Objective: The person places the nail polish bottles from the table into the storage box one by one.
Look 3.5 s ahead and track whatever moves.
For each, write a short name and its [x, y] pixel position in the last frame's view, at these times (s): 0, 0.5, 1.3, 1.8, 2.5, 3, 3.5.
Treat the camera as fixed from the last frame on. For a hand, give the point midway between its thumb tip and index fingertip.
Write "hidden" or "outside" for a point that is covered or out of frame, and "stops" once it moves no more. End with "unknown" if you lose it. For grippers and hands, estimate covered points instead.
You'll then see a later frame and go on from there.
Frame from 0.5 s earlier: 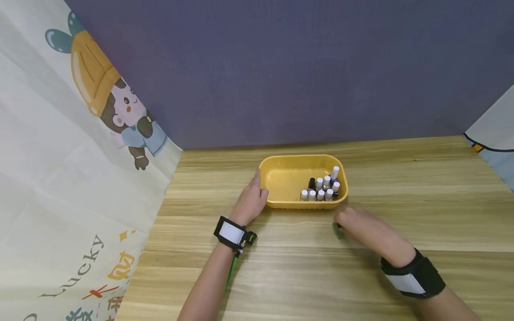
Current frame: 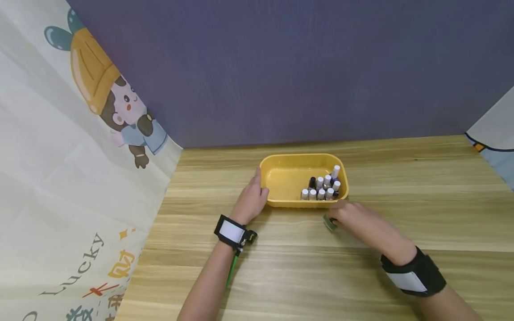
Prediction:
green nail polish bottle: [330, 223] [326, 216] [317, 197] [314, 189] [306, 183] [304, 180] hidden
right hand: [341, 223] [335, 216] [327, 197] [321, 189] [313, 184] [310, 180] unknown

